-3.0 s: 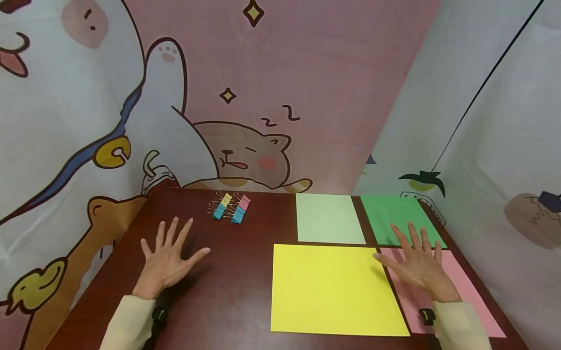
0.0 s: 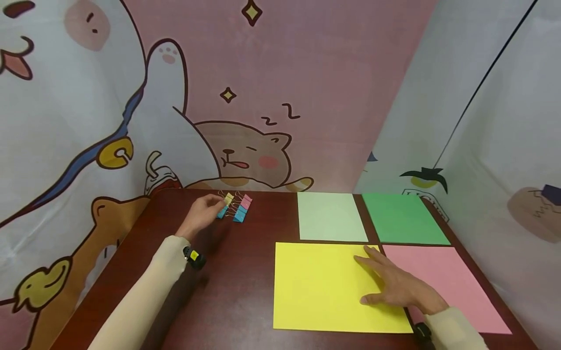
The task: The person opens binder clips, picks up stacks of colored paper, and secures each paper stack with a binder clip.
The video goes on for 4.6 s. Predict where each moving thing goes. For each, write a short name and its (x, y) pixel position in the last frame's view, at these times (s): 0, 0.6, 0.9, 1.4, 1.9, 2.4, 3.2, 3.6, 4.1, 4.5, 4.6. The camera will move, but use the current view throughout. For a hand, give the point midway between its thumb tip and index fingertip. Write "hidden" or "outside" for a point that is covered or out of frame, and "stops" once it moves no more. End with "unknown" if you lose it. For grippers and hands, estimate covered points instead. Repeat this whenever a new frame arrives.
left hand: (230, 200) (235, 203) (236, 206) (236, 208) (238, 208) (239, 207) (238, 204) (235, 204) (233, 209) stops

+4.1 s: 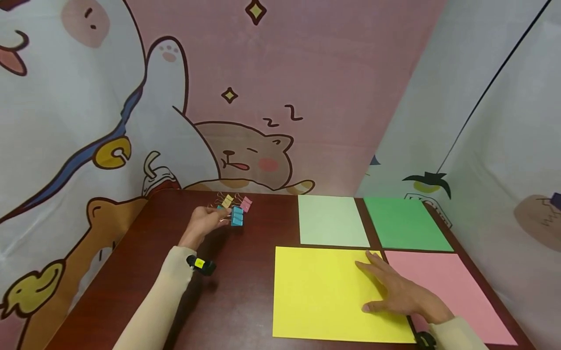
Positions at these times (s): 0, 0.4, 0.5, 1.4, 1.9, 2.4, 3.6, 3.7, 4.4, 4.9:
large blue binder clip: (238, 217) (241, 218) (241, 218) (247, 214) (247, 213) (251, 214) stops
yellow paper stack: (338, 294) (338, 294) (338, 294) (340, 294) (340, 293) (338, 292) (337, 281) (337, 278) (348, 251) (346, 261)
left hand: (233, 211) (236, 213) (236, 213) (241, 208) (240, 207) (243, 208) stops
right hand: (367, 286) (368, 273) (368, 269) (380, 268) (377, 269) (379, 265) (390, 247) (391, 244) (403, 227) (400, 223)

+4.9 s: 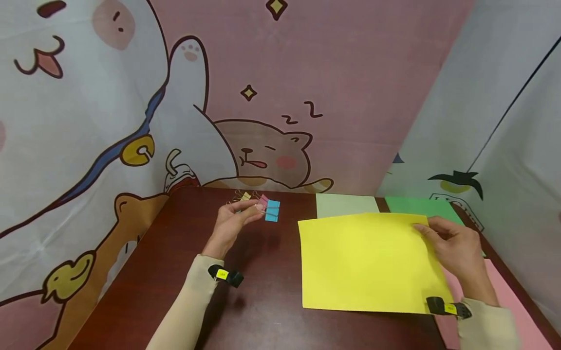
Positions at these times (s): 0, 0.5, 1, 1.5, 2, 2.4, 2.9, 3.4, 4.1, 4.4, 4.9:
large blue binder clip: (273, 211) (273, 210) (277, 210) (281, 212) (282, 214) (284, 215) (287, 216) (290, 219) (292, 219) (293, 222) (291, 228)
yellow paper stack: (367, 262) (367, 256) (371, 238) (367, 238) (365, 237) (360, 239) (355, 240) (355, 237) (358, 236) (359, 238) (358, 245)
left hand: (265, 205) (265, 204) (268, 204) (272, 205) (273, 207) (276, 208) (278, 209) (281, 211) (284, 213) (285, 216) (284, 225)
right hand: (426, 225) (431, 224) (438, 215) (433, 212) (432, 212) (426, 211) (420, 212) (421, 213) (422, 213) (424, 212) (422, 219)

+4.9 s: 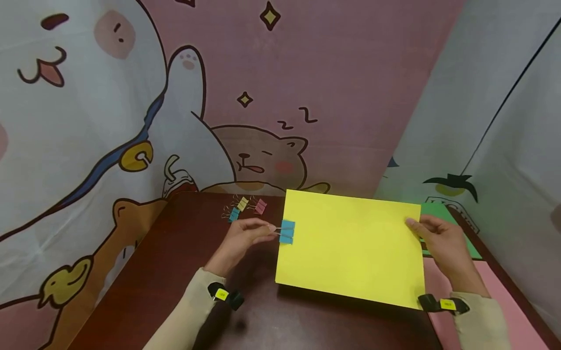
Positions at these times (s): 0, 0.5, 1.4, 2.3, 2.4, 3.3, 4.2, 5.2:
large blue binder clip: (287, 231) (287, 251) (287, 285) stops
yellow paper stack: (352, 247) (350, 265) (350, 297) stops
left hand: (280, 228) (280, 248) (278, 285) (283, 280) (284, 280) (282, 270) (263, 225) (259, 196)
right hand: (415, 221) (409, 235) (400, 263) (401, 268) (401, 267) (400, 258) (377, 233) (364, 228)

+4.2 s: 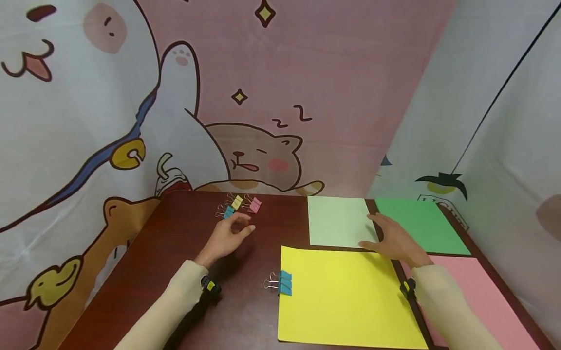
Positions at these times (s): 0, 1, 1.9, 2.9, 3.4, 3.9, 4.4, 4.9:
left hand: (258, 223) (253, 194) (255, 202) (253, 200) (260, 199) stops
right hand: (370, 231) (358, 226) (360, 224) (370, 228) (370, 228) (369, 228) (368, 230) (375, 230)

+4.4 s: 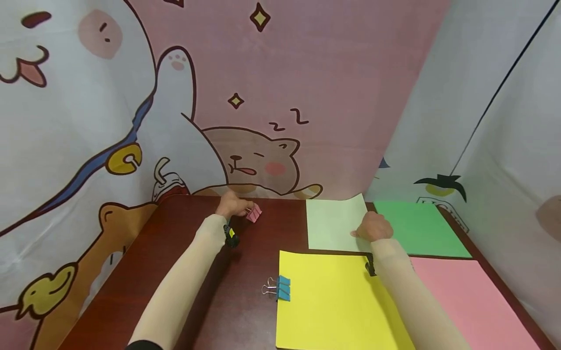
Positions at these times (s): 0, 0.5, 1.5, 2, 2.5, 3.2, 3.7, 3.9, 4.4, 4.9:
pink binder clip: (254, 213) (255, 212) (262, 207) (263, 204) (268, 200) (275, 198) stops
pale green paper stack: (339, 225) (339, 225) (342, 220) (345, 218) (343, 206) (337, 199) (333, 200) (332, 199) (327, 201) (320, 201)
left hand: (256, 201) (257, 203) (259, 201) (260, 197) (263, 194) (269, 193) stops
right hand: (366, 233) (373, 233) (378, 220) (382, 218) (379, 211) (373, 206) (368, 207) (366, 206) (361, 206) (355, 207)

